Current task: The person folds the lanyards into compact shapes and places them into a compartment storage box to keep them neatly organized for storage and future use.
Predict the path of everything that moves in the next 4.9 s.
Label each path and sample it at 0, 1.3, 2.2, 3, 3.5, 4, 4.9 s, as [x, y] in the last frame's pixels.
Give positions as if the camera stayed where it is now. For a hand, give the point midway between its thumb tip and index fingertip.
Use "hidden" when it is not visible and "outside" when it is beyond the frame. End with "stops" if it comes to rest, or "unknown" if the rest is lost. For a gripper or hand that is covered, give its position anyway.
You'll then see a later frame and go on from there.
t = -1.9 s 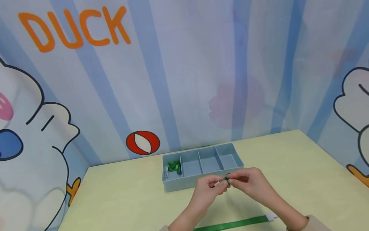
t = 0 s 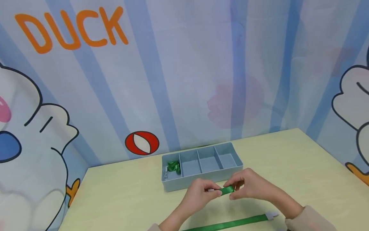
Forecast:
green lanyard with white clip: [227, 190] [213, 183] [200, 166] [192, 156] [194, 157] [196, 162] [196, 166]
left hand: [219, 186] [207, 179] [196, 165] [190, 153] [187, 155] [190, 158] [194, 155]
right hand: [222, 186] [232, 152] stops

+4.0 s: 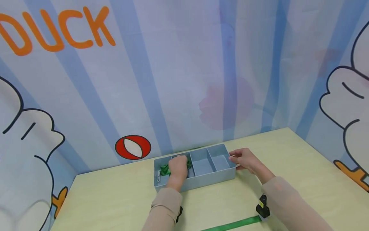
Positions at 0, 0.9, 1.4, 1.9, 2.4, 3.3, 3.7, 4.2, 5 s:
green lanyard with white clip: [222, 228] [222, 228] [222, 228] [217, 230] [217, 230] [218, 221] [217, 212] [215, 206] [212, 198]
left hand: [183, 160] [187, 157] [203, 193] [210, 220] [212, 223] [204, 214] [193, 210] [175, 209] [156, 205]
right hand: [225, 153] [226, 153] [226, 165] [218, 218] [220, 219] [229, 211] [239, 201] [252, 191] [265, 179]

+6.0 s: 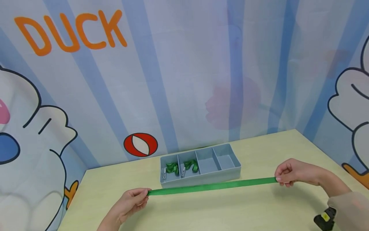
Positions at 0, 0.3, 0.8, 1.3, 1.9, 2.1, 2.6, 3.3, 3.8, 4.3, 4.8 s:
green lanyard with white clip: [213, 187] [213, 185] [215, 185] [216, 182] [214, 190] [214, 192] [216, 197] [220, 201] [219, 194] [224, 195] [228, 199]
left hand: [154, 183] [153, 182] [154, 187] [157, 180] [166, 174] [170, 172] [183, 166] [201, 168] [210, 169] [215, 170] [218, 172]
right hand: [270, 175] [269, 174] [271, 169] [269, 161] [257, 155] [253, 156] [244, 159] [228, 164] [218, 168] [214, 167] [212, 159]

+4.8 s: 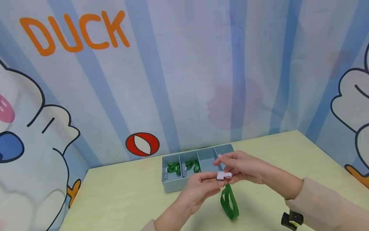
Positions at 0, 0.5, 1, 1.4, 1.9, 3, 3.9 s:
green lanyard with white clip: [229, 199] [220, 190] [219, 181] [221, 181] [225, 190] [220, 172] [222, 171]
left hand: [220, 172] [212, 165] [204, 158] [190, 160] [194, 168] [187, 167] [187, 168]
right hand: [214, 159] [219, 171] [221, 185] [240, 191] [248, 200] [244, 164] [249, 163]

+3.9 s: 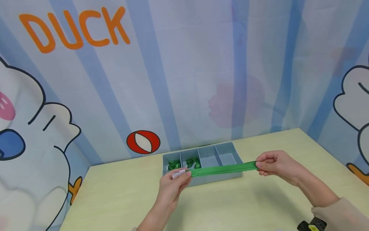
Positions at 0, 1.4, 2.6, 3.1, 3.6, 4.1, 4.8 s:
green lanyard with white clip: [223, 169] [224, 179] [226, 191] [226, 190] [227, 190] [225, 183] [218, 180]
left hand: [188, 166] [197, 170] [219, 173] [219, 173] [215, 171] [212, 169] [209, 166]
right hand: [250, 161] [245, 163] [221, 173] [219, 173] [217, 175] [216, 171] [217, 183]

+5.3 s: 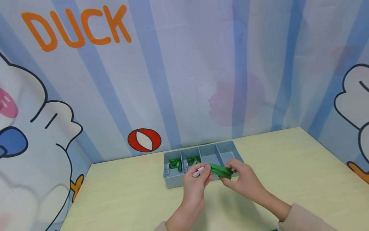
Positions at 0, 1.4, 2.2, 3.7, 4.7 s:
left hand: [208, 161] [210, 168] [207, 167] [213, 170] [220, 166]
right hand: [219, 171] [230, 160] [232, 166] stops

